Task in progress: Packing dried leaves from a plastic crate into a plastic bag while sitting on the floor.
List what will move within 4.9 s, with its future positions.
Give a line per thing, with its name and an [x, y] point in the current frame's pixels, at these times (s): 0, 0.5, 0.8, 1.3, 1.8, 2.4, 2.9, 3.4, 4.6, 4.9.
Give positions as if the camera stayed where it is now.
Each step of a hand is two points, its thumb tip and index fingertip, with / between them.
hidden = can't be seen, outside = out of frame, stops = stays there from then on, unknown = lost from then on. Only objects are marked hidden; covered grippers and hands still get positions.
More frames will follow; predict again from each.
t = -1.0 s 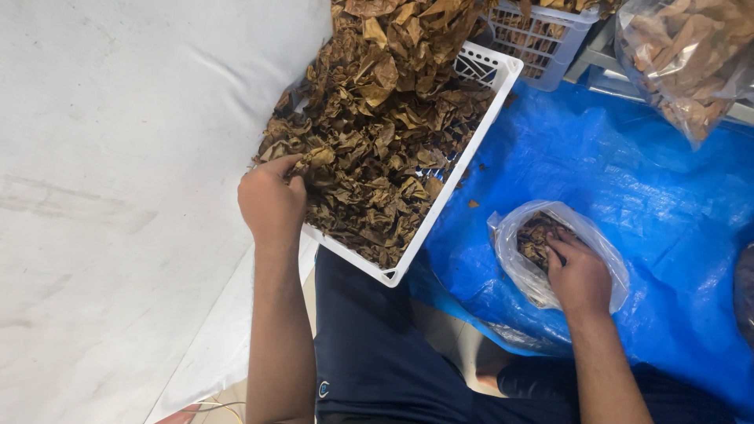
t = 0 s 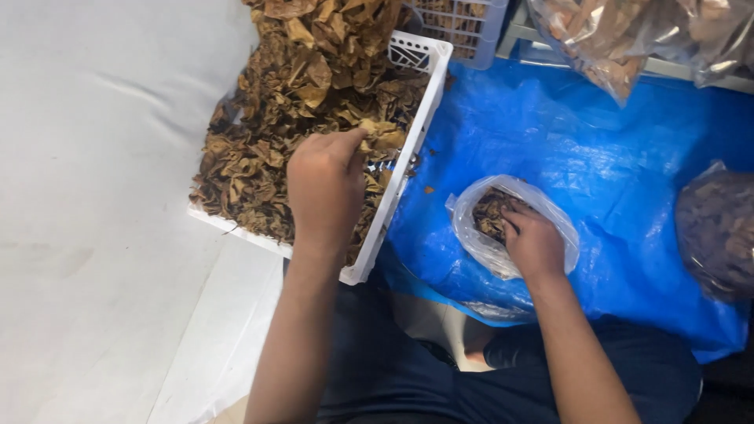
small bunch of yellow-brown dried leaves: [377, 137] [521, 180] [511, 204] [518, 193] hidden hidden hidden hidden hidden hidden
left hand: [356, 148]/[365, 130] [502, 202]/[507, 198] [494, 209]/[496, 210] [505, 185]/[504, 187] [501, 191]/[502, 194] [504, 199]/[502, 201] [500, 206]/[497, 204] [495, 214]/[488, 216] [445, 118]/[438, 100] [303, 69]/[275, 50]
right hand: [505, 224]/[502, 212] [503, 224]/[501, 217] [506, 231]/[500, 216] [512, 224]/[506, 212] [516, 221]/[513, 199] [504, 227]/[507, 197] [506, 237]/[513, 209] [503, 250]/[500, 234] [499, 241]/[509, 233] [494, 237]/[504, 228]

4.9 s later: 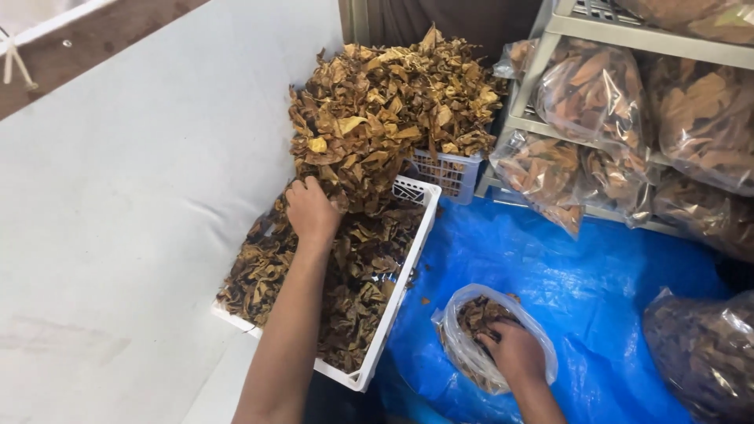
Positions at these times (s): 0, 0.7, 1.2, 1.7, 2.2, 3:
clump of brown dried leaves: [326, 184] [317, 188] [320, 185] [324, 171] [345, 181] [337, 202]
left hand: [330, 200]/[313, 188] [319, 208]/[309, 205] [318, 200]/[319, 197] [314, 193]/[319, 194] [345, 206]/[349, 197] [329, 221]/[338, 214]

